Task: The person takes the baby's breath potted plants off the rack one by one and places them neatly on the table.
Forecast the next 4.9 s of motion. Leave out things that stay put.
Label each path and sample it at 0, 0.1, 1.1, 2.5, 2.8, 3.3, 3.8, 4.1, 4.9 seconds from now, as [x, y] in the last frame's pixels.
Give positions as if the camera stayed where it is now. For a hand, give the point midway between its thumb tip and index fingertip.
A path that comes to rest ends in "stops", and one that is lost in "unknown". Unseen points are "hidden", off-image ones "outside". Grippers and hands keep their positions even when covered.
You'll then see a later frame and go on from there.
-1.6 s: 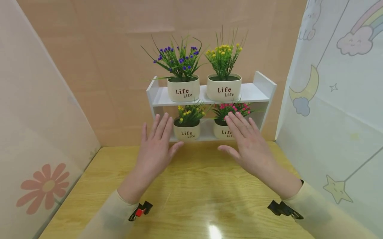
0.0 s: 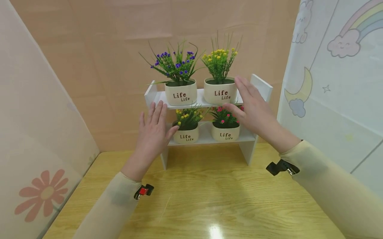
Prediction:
yellow baby's breath plant in cream pot: [220, 82] [220, 82] [220, 82] [220, 82] [220, 82] [220, 82] [224, 79] [224, 76] [232, 81]
right hand: [233, 90] [233, 88] [233, 77] [230, 79] [229, 80] [228, 80] [232, 77] [233, 75] [240, 83]

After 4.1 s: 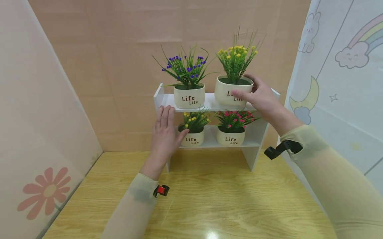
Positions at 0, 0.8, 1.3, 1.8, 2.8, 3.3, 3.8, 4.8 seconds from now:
yellow baby's breath plant in cream pot: [234, 81] [242, 86] [247, 101] [245, 124] [239, 166] [238, 175] [236, 182] [236, 187]
right hand: [242, 80] [249, 88] [255, 103] [255, 127] [249, 169] [245, 177] [242, 186] [242, 192]

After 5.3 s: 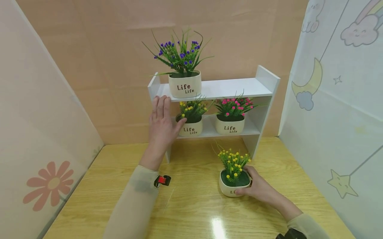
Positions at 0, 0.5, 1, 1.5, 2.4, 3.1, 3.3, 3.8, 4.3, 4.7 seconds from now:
right hand: [242, 181] [243, 181] [248, 176] [255, 164] [248, 128] [230, 95] [224, 90] [212, 79] [204, 74] [199, 73]

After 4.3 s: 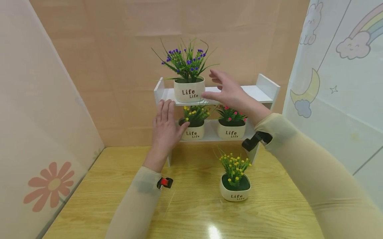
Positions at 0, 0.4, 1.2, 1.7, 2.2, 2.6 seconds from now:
right hand: [209, 80] [203, 79] [197, 81] stops

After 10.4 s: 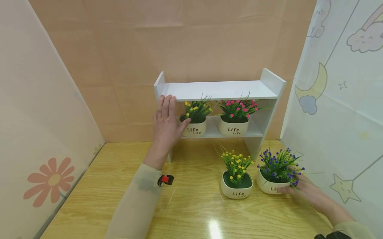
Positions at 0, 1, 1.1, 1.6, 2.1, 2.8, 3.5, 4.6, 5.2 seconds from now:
right hand: [289, 178] [284, 188] [286, 185] [298, 179] [309, 167] [319, 138] [291, 124] [261, 107] [259, 105]

